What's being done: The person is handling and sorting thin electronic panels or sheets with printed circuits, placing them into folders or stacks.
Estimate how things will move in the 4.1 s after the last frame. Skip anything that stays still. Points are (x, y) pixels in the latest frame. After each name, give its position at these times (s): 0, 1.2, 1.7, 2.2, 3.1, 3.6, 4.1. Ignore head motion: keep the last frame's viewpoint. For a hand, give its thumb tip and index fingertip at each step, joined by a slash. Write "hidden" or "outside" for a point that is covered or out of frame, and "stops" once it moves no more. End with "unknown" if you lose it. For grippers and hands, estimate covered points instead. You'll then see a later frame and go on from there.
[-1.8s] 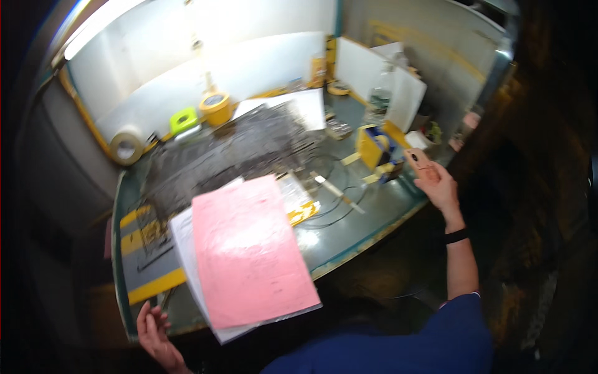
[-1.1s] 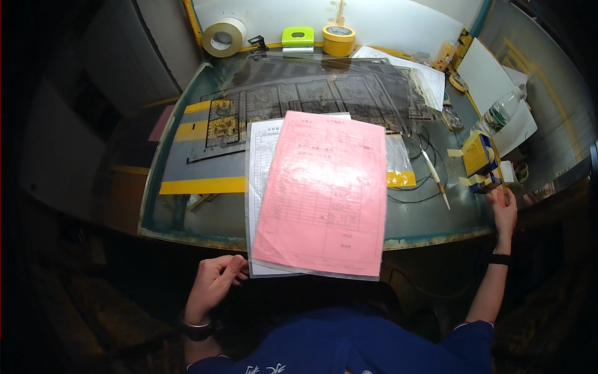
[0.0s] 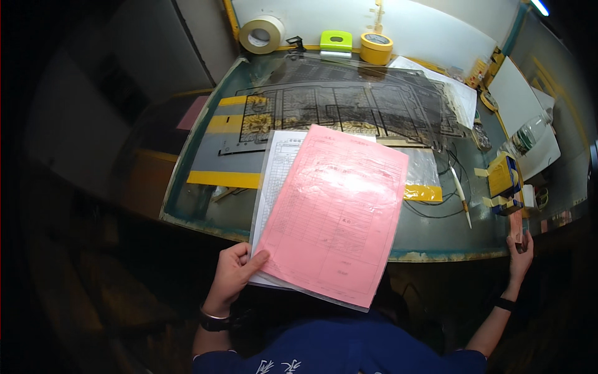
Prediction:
pink and white documents in clear covers: (329, 217) (146, 228) outside hidden hidden hidden hidden
stack of dark circuit film sheets: (346, 105) (346, 105) (346, 105) (346, 105) (351, 118) (361, 122) (356, 125)
slim white craft knife: (461, 194) (461, 194) (461, 194) (461, 194) (462, 186) (458, 213) (475, 177)
left hand: (266, 250)/(264, 259) (146, 303)/(147, 295) outside (71, 285)/(67, 275) (247, 148)/(223, 131) (253, 153)/(242, 148) (251, 107)/(246, 103)
right hand: (510, 240)/(526, 230) (445, 224)/(441, 213) (466, 217)/(466, 209) (458, 236)/(459, 230) (461, 202)/(469, 196) (456, 218)/(462, 219) (469, 190)/(474, 193)

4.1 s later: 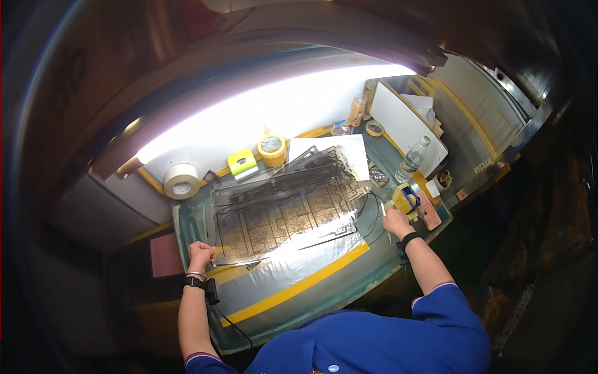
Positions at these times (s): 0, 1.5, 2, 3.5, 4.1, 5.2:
stack of dark circuit film sheets: (285, 210) (293, 212) (285, 216) (266, 295) (257, 254) (254, 241)
left hand: (214, 250)/(210, 249) (234, 227)/(231, 224) (221, 252)/(218, 242) (200, 327)/(194, 324) (178, 313)/(169, 303) (186, 294)/(183, 297)

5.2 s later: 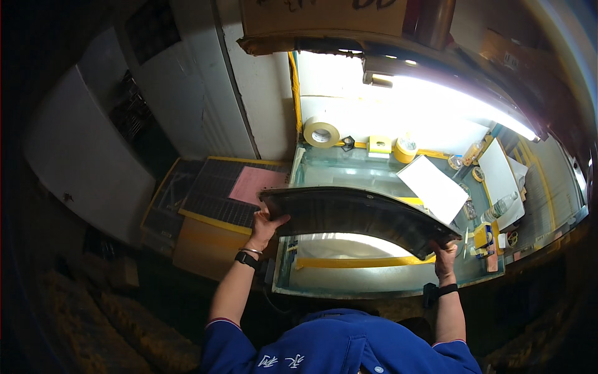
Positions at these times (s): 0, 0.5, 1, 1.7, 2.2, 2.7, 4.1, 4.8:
stack of dark circuit film sheets: (355, 211) (357, 222) (366, 227) (366, 229) (384, 232) (452, 269) (434, 244) (460, 293)
clear plastic sleeve with yellow edges: (360, 238) (360, 238) (360, 238) (360, 238) (360, 238) (357, 233) (342, 223) (351, 221)
left hand: (288, 216)/(281, 217) (293, 225)/(289, 219) (281, 229)/(276, 217) (289, 237)/(285, 230) (296, 180)/(294, 182) (385, 274)/(382, 252) (373, 287)/(369, 274) (373, 273)/(367, 271)
right hand: (431, 242)/(435, 236) (424, 254)/(430, 240) (419, 254)/(426, 241) (425, 254)/(431, 242) (454, 264)/(452, 257) (475, 332)/(473, 324) (489, 284)/(489, 273) (508, 321)/(506, 312)

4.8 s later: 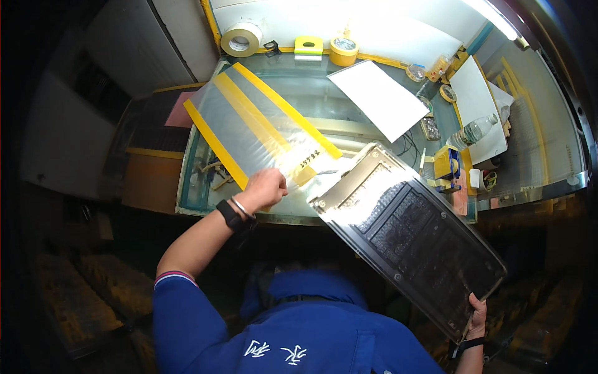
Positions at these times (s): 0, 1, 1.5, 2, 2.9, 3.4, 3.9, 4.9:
stack of dark circuit film sheets: (409, 236) (378, 225) (362, 219) (342, 203) (315, 135) (270, 112) (267, 117) (269, 121)
clear plastic sleeve with yellow edges: (260, 129) (252, 133) (237, 132) (236, 134) (279, 114) (276, 105) (271, 112) (271, 120)
white printed form: (377, 100) (377, 100) (377, 100) (377, 100) (377, 100) (377, 100) (370, 99) (357, 230)
left hand: (284, 192)/(276, 190) (258, 200)/(257, 198) (277, 204)/(276, 197) (259, 174)/(257, 171) (350, 173)/(343, 172) (283, 165)/(282, 165) (282, 180)/(285, 178) (275, 178)/(285, 165)

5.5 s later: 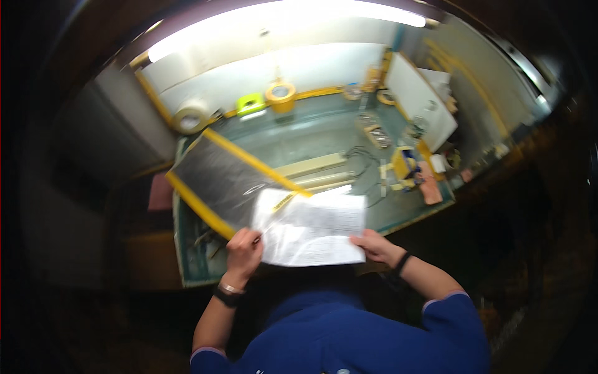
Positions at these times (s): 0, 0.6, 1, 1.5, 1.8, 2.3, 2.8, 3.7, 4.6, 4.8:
stack of dark circuit film sheets: (234, 187) (231, 190) (221, 193) (223, 196) (226, 189) (228, 194) (226, 194) (214, 192) stops
clear plastic sleeve with yellow edges: (235, 189) (232, 190) (224, 195) (229, 201) (236, 194) (234, 200) (233, 199) (220, 197) stops
white printed form: (310, 228) (319, 236) (310, 226) (286, 226) (251, 205) (245, 211) (242, 211) (228, 208) stops
black marker pen: hidden hidden hidden hidden hidden hidden (443, 157) (242, 188) (248, 183) (265, 167)
black marker cap: hidden hidden hidden hidden hidden hidden hidden (215, 208) (227, 216) (211, 231)
left hand: (258, 240)/(259, 238) (244, 249)/(241, 250) (243, 247)/(242, 246) (263, 249)/(261, 250) (259, 251)/(253, 250) (271, 268)/(261, 255) (252, 270)/(250, 258) (218, 212)/(217, 207) (218, 210)/(229, 224) (207, 225)/(217, 241)
right hand: (350, 239)/(343, 233) (365, 246)/(357, 241) (354, 244)/(348, 238) (320, 249)/(312, 242) (273, 238)/(289, 245) (448, 169)/(446, 161) (445, 164)/(443, 164) (269, 156)/(263, 167) (238, 178)/(247, 184) (256, 169)/(264, 174)

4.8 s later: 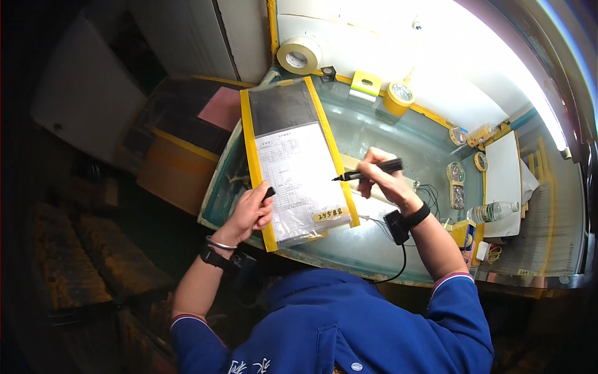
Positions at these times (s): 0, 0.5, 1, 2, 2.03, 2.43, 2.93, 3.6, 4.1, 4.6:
stack of dark circuit film sheets: (293, 154) (293, 154) (293, 154) (293, 154) (293, 154) (293, 154) (307, 153) (289, 150) (284, 154) (216, 175)
clear plastic sleeve with yellow edges: (297, 164) (297, 164) (297, 164) (297, 164) (297, 164) (297, 164) (308, 163) (292, 160) (286, 162) (215, 182)
white printed form: (300, 180) (300, 180) (300, 180) (300, 180) (300, 180) (300, 180) (310, 180) (300, 184) (290, 183) (224, 208)
black marker pen: (369, 171) (346, 189) (349, 196) (378, 201) (383, 202) (417, 222) (500, 261) hidden hidden hidden
black marker cap: (269, 193) (279, 206) (289, 218) (326, 210) (331, 209) (381, 219) hidden hidden hidden hidden
left hand: (268, 184)/(269, 207) (290, 231)/(286, 222) (293, 225)/(294, 216) (334, 215)/(332, 201) (338, 216)/(336, 202) (382, 230)/(392, 211) (297, 209)/(302, 196) (266, 239)/(255, 225) (293, 213)/(290, 207) (241, 226)/(244, 221)
right hand: (359, 167)/(362, 175) (340, 191)/(341, 185) (350, 193)/(344, 196) (384, 186)/(374, 197) (388, 188)/(377, 198) (426, 213)/(411, 219) (501, 257)/(500, 257) (493, 227)/(496, 219) (341, 176)/(339, 172) (250, 188)/(245, 182)

